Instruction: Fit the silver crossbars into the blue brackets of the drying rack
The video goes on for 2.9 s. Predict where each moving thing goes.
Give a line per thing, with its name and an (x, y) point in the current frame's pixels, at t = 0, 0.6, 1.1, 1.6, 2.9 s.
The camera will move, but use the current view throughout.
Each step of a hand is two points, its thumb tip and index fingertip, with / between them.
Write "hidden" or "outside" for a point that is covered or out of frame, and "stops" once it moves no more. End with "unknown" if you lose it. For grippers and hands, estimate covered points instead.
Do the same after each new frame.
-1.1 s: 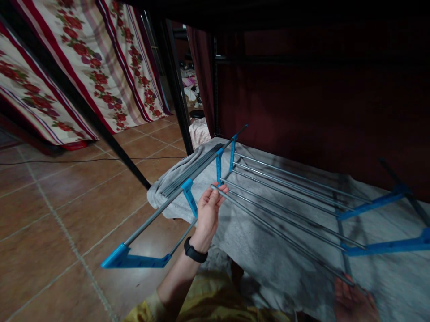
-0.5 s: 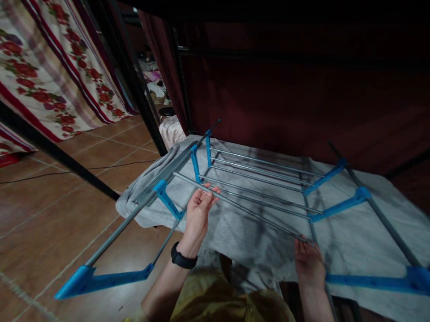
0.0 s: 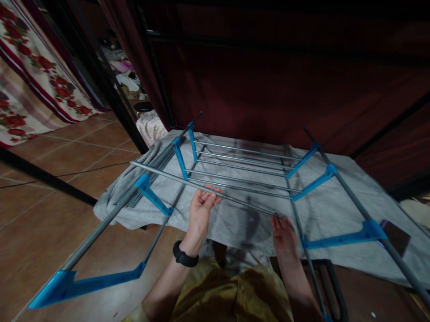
silver metal crossbar: (214, 192) (200, 188) (194, 180) (221, 132) (232, 203)
left hand: (217, 194)/(212, 189) (230, 200)/(223, 195) (239, 204)/(235, 202) (222, 203)/(222, 194) (196, 208)/(210, 200)
right hand: (280, 220)/(285, 219) (273, 223)/(276, 220) (258, 226)/(262, 220) (268, 219)/(269, 216) (305, 204)/(308, 202)

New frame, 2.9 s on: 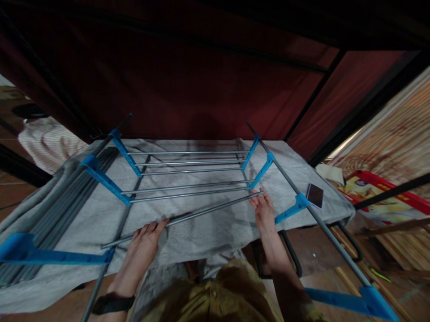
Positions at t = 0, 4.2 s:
silver metal crossbar: (191, 216) (204, 211)
left hand: (148, 237)/(167, 220) (120, 217)/(107, 217)
right hand: (258, 194)/(261, 191) (258, 211)/(266, 206)

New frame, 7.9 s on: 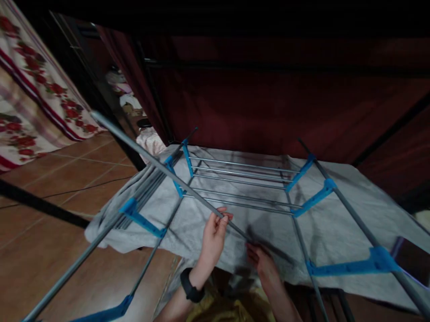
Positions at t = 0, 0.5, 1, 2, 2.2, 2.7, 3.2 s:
silver metal crossbar: (191, 191) (206, 143) (235, 210) (222, 220) (217, 221) (213, 223) (223, 220)
left hand: (229, 217)/(225, 212) (222, 216)/(223, 209) (202, 216)/(211, 212) (199, 223)/(203, 221) (197, 224)/(202, 221) (194, 225)/(198, 222) (198, 224)/(203, 221)
right hand: (253, 246)/(253, 244) (241, 247)/(241, 243) (271, 225)/(271, 220) (295, 222)/(303, 223) (291, 219)/(301, 222) (289, 222)/(299, 226) (310, 214)/(325, 212)

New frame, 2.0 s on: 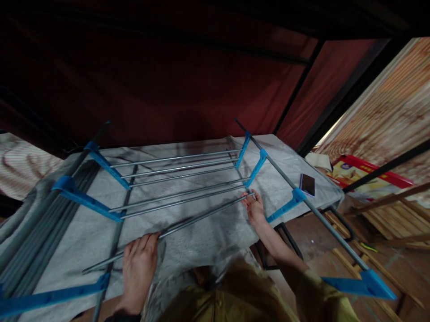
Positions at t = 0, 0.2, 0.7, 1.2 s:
silver metal crossbar: (183, 225) (177, 229) (173, 233) (183, 226)
left hand: (155, 243)/(160, 236) (153, 245)/(158, 239) (148, 249)/(154, 242) (153, 246)/(159, 238)
right hand: (247, 194)/(253, 192) (245, 192)/(252, 192) (243, 196)/(251, 196) (256, 185)/(264, 179)

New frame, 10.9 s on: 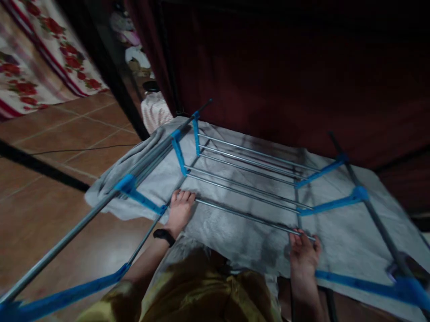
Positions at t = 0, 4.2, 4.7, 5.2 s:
silver metal crossbar: (243, 216) (225, 217) (229, 212) (235, 199)
left hand: (190, 201)/(195, 198) (178, 191)/(178, 168) (175, 192)/(186, 167) (180, 188)/(176, 160)

